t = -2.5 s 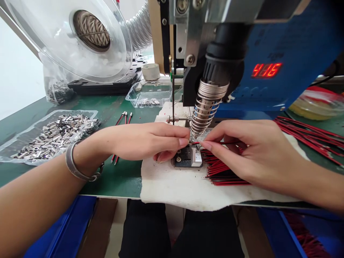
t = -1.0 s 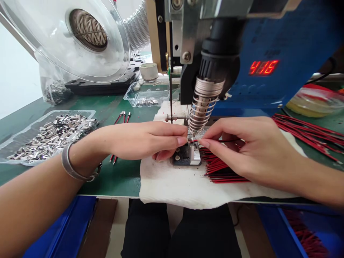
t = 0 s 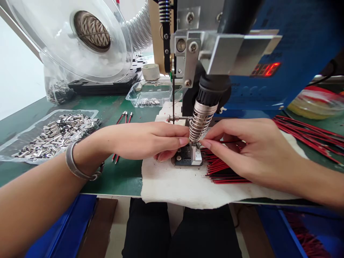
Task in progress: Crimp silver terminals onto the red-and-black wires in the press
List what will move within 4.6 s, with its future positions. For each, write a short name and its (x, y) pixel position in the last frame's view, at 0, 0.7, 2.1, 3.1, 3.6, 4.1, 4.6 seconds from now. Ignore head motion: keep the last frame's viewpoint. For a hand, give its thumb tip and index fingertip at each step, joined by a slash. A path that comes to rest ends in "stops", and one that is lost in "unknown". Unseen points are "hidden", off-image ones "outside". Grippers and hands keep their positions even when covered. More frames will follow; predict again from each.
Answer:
left hand: (191, 144)/(172, 157) (191, 142)/(172, 156) (193, 146)/(173, 159) (180, 126)/(159, 130) (181, 126)/(160, 128) (183, 131)/(158, 126) (182, 126)/(159, 128)

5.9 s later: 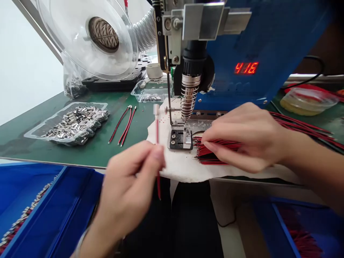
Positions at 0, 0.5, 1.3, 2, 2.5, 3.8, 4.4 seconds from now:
red-and-black wire: (158, 158) (121, 133) (128, 131) (126, 125) (120, 128) stops
red-and-black wire: hidden hidden hidden hidden (222, 139) (214, 128) (215, 128)
small silver terminal: (156, 110) (150, 114) (144, 118) (137, 108) (133, 107) hidden hidden
left hand: (163, 149)/(165, 173) (128, 126)/(116, 143) (129, 130)/(116, 145) (140, 115)/(127, 131) (102, 107)/(88, 116) (142, 118)/(138, 124) (143, 109)/(140, 112)
right hand: (211, 144)/(213, 154) (209, 149)/(214, 150) (214, 147)/(217, 150) (213, 144)/(214, 149) (206, 138)/(205, 144) (197, 130)/(192, 132) (197, 128)/(193, 131)

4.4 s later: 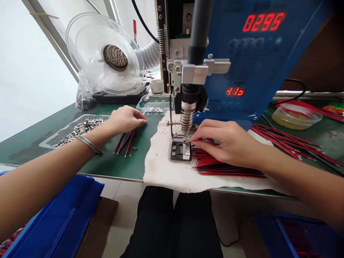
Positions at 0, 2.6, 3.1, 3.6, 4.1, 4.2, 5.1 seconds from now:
small silver terminal: (134, 148) (134, 148) (134, 148) (134, 149) (136, 145) (142, 141) (177, 141)

